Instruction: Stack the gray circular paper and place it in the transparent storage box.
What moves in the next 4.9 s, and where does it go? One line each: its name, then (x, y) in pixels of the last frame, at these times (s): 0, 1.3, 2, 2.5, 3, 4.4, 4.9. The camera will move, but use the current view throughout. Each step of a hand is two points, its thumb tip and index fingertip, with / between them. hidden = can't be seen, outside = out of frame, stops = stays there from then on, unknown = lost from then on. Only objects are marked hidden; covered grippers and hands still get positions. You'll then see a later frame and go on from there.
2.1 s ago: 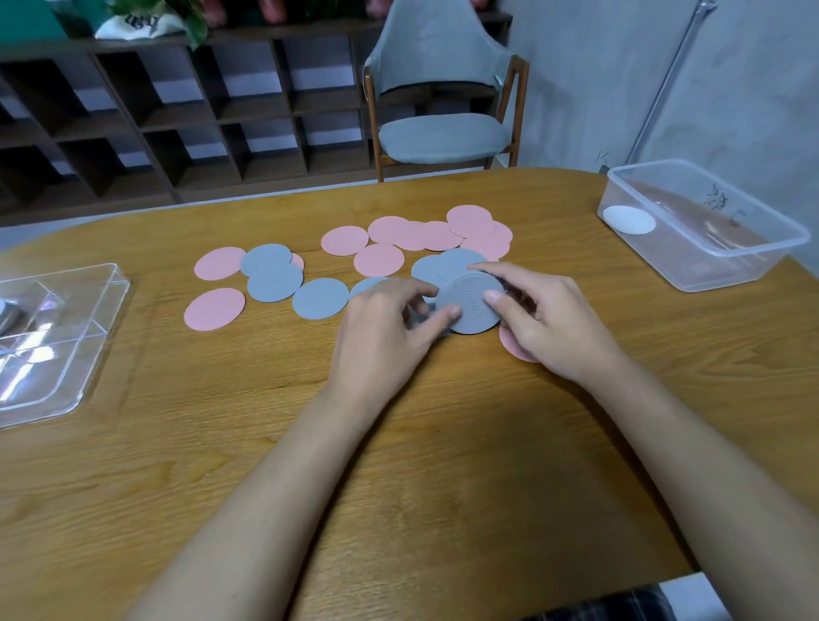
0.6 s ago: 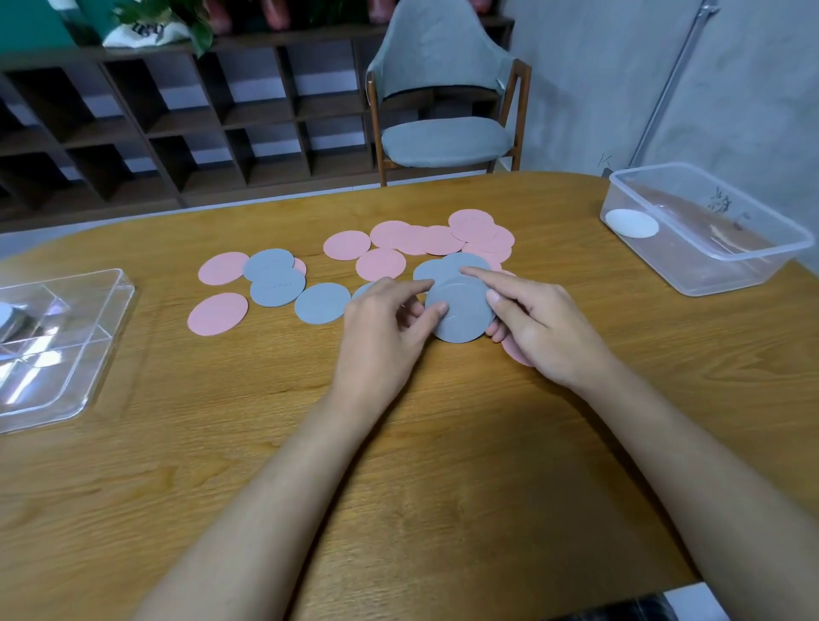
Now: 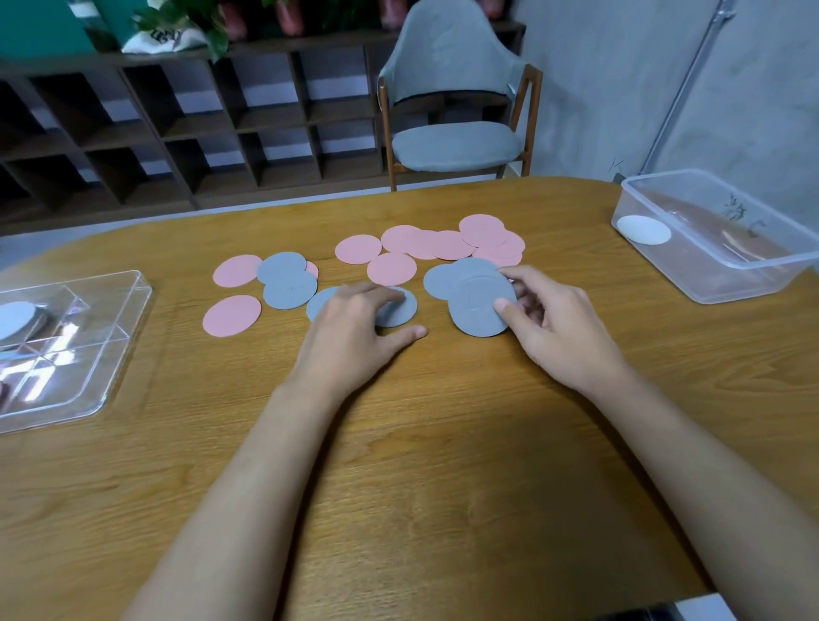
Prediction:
stack of gray paper circles: (482, 303) (468, 306) (513, 282) (522, 279) (502, 287) (493, 290) (503, 283)
gray paper circle: (392, 307) (464, 315) hidden hidden hidden hidden hidden
gray paper circle: (447, 282) (447, 282) (447, 282) (451, 285) (438, 304) (444, 309) (445, 301)
gray paper circle: (473, 269) (473, 269) (473, 269) (475, 278) (439, 304) (444, 309) (446, 301)
left hand: (423, 327)/(403, 296) (442, 309)/(440, 287) (459, 314)/(450, 289) (471, 299)/(463, 275) (423, 326)/(406, 333) (447, 320)/(429, 310) (417, 306)/(414, 304)
right hand: (501, 302)/(494, 275) (495, 298)/(480, 265) (533, 280)/(522, 256) (539, 277)/(534, 255) (519, 284)/(513, 259) (511, 292)/(504, 253) (521, 285)/(512, 250)

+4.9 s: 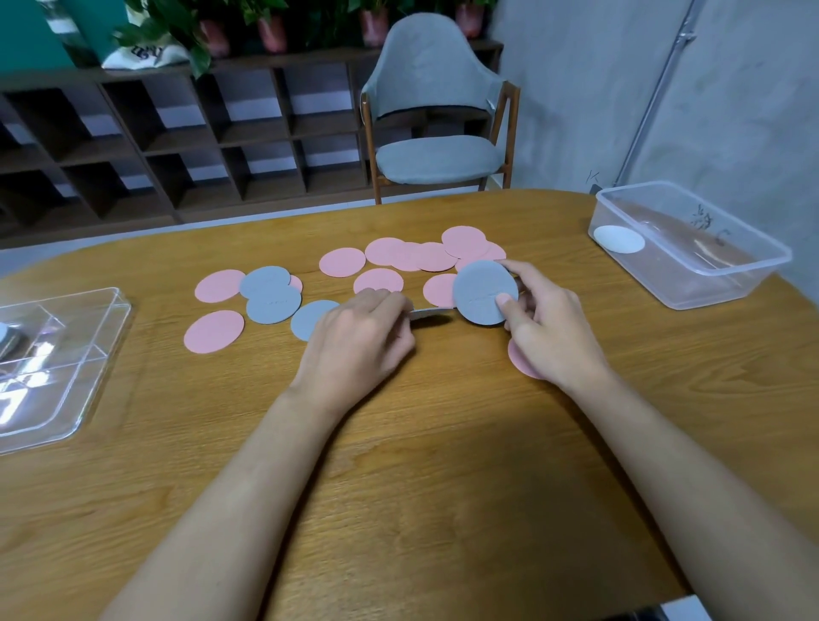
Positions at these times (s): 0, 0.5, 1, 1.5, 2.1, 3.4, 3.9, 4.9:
stack of gray paper circles: (485, 293) (449, 316) (445, 319) (429, 325) (366, 302) (353, 320) (343, 319) (363, 310)
gray paper circle: (429, 312) (446, 330) hidden hidden hidden hidden hidden hidden
gray paper circle: (429, 312) (446, 330) hidden hidden hidden hidden hidden hidden
gray paper circle: (315, 320) (315, 320) (315, 320) (315, 320) (316, 332) (333, 331) (343, 327) hidden
gray paper circle: (273, 305) (273, 305) (273, 305) (273, 305) (273, 305) (273, 305) (273, 305) (293, 316)
left hand: (401, 318)/(398, 316) (420, 324)/(418, 299) (420, 319)/(418, 295) (411, 331)/(404, 304) (326, 347)/(309, 320) (321, 331)/(320, 307) (331, 327)/(323, 307) (285, 317)/(295, 307)
right hand: (503, 295)/(493, 261) (485, 308)/(456, 276) (465, 320)/(454, 289) (442, 330)/(434, 297) (377, 303)/(374, 280) (368, 328)/(356, 289) (358, 323)/(359, 269) (378, 313)/(377, 283)

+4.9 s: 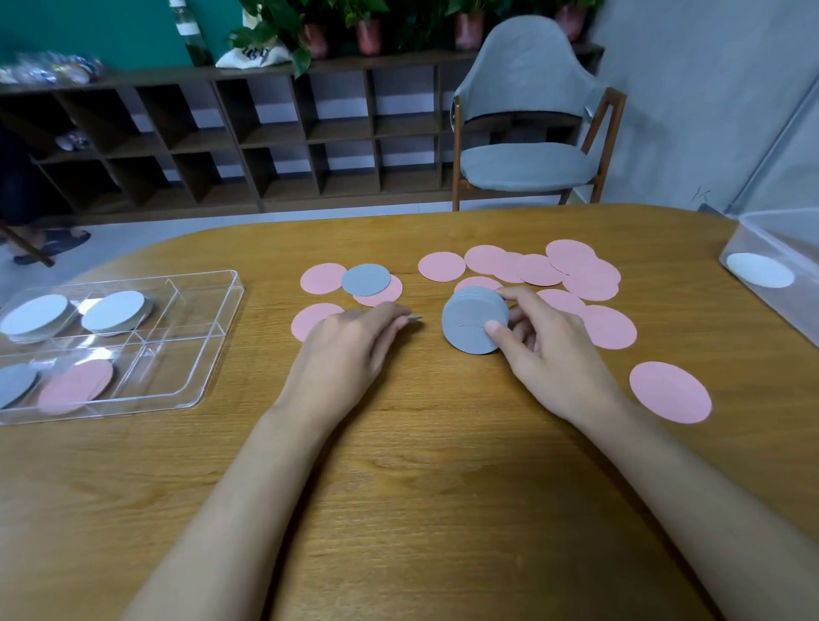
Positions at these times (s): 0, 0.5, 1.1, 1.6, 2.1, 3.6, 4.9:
stack of gray paper circles: (475, 320) (472, 325) (449, 331) (459, 330) (465, 326) (438, 335) (278, 379)
gray paper circle: (399, 318) (436, 327) (447, 335) hidden hidden hidden hidden
gray paper circle: (366, 279) (366, 279) (366, 279) (366, 279) (372, 284) (438, 342) hidden
left hand: (399, 318)/(405, 308) (419, 333)/(422, 284) (437, 339)/(431, 312) (436, 327)/(422, 309) (390, 301)/(374, 277) (424, 339)/(413, 307) (247, 394)/(239, 359)
right hand: (491, 325)/(491, 293) (485, 328)/(482, 291) (479, 334)/(470, 284) (476, 337)/(471, 305) (480, 334)/(475, 295) (452, 341)/(459, 283) (309, 383)/(294, 349)

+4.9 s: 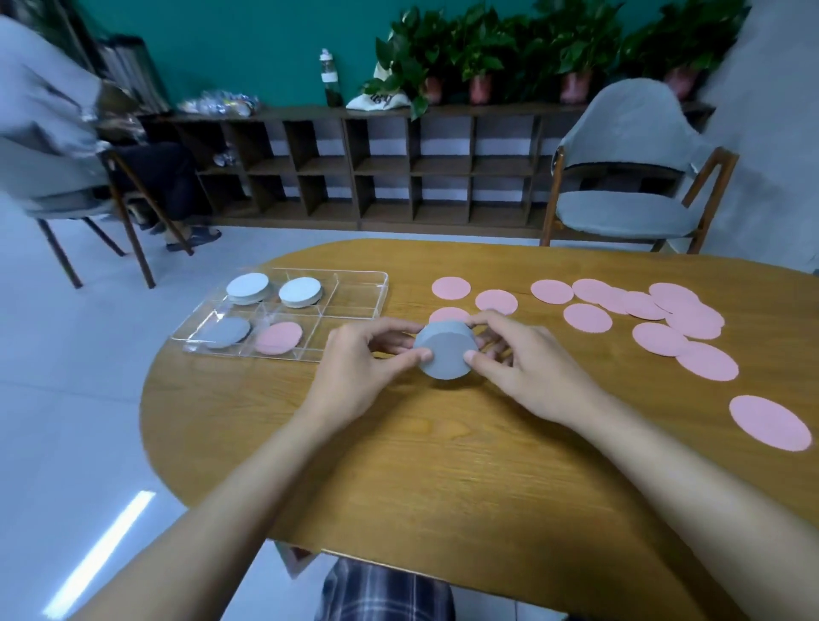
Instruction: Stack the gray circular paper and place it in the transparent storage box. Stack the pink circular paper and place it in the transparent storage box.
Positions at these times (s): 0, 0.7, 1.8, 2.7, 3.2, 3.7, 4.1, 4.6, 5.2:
stack of gray paper circles: (445, 350) (254, 321) (222, 324) stops
pink paper circle: (449, 316) (449, 316) (449, 316) (449, 316) (458, 321) (523, 333) (541, 320) (545, 315) (526, 322)
pink paper circle: (496, 301) (496, 301) (496, 301) (496, 301) (496, 301) (496, 301) (498, 304) (495, 309) (520, 325)
left hand: (427, 355)/(421, 331) (229, 325)/(223, 306) (204, 305)/(199, 290) (441, 326)/(440, 302) (465, 338)/(457, 300) (511, 321)/(506, 320) (509, 319)/(501, 296) (492, 303)/(496, 295) (511, 318)/(503, 309)
right hand: (468, 356)/(460, 330) (268, 315)/(263, 296) (237, 309)/(234, 289) (476, 326)/(468, 297) (506, 335)/(502, 309) (536, 326)/(531, 316) (554, 317)/(553, 306) (563, 312)/(561, 300) (540, 320)/(533, 305)

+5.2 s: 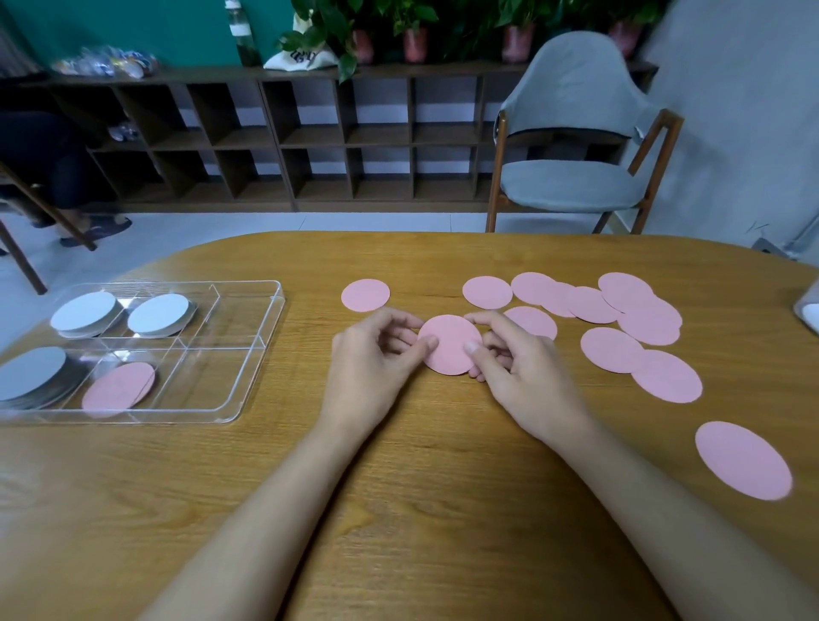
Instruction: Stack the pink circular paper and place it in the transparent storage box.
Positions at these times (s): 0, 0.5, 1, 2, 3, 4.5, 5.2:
pink paper circle: (452, 344) (462, 338) (470, 334) (491, 352) (737, 363) (727, 361) (700, 371)
pink paper circle: (365, 294) (374, 307) (402, 324) (489, 351) hidden hidden hidden
pink paper circle: (743, 460) (743, 460) (743, 460) (743, 460) (750, 459) (728, 361) hidden
left hand: (433, 340)/(421, 328) (398, 328)/(373, 300) (397, 322)/(403, 309) (477, 354)/(467, 328) (761, 486)/(728, 411) (705, 381)/(675, 377) (657, 356)/(669, 344)
right hand: (469, 342)/(460, 321) (481, 335)/(472, 315) (490, 333)/(483, 310) (517, 345)/(496, 318) (768, 363)/(749, 335) (762, 356)/(739, 331) (737, 366)/(708, 339)

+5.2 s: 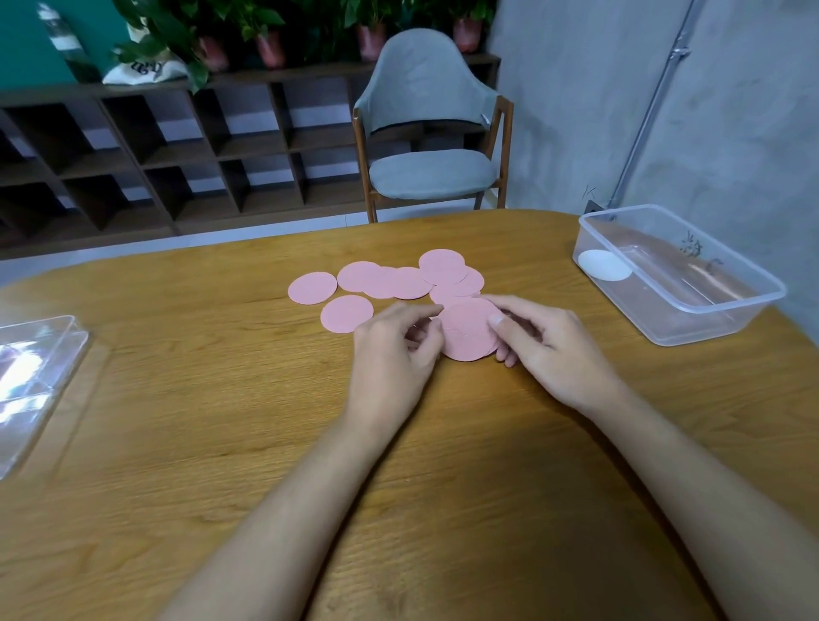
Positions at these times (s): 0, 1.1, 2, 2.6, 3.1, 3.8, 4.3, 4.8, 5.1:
pink paper circle: (470, 327) (486, 316) (466, 329) (470, 326) (471, 322) (453, 326) (460, 323) stops
pink paper circle: hidden (447, 335) (466, 329) hidden hidden hidden hidden hidden hidden
pink paper circle: (347, 314) (347, 314) (347, 314) (390, 325) (427, 332) (453, 330) hidden hidden hidden
pink paper circle: (312, 287) (312, 287) (312, 287) (312, 287) (312, 287) (312, 287) (318, 286) (351, 319) (388, 336)
left hand: (434, 320)/(444, 307) (443, 330)/(445, 342) (423, 323)/(407, 308) (401, 328)/(400, 328) (416, 334)/(428, 317) (436, 325)/(427, 299) (345, 294)/(327, 271) (359, 322)/(361, 322) (386, 339)/(390, 328)
right hand: (494, 316)/(474, 297) (509, 312)/(491, 282) (485, 323)/(474, 286) (490, 320)/(476, 288) (491, 318)/(475, 284) (470, 323)/(464, 281) (479, 321)/(468, 293) stops

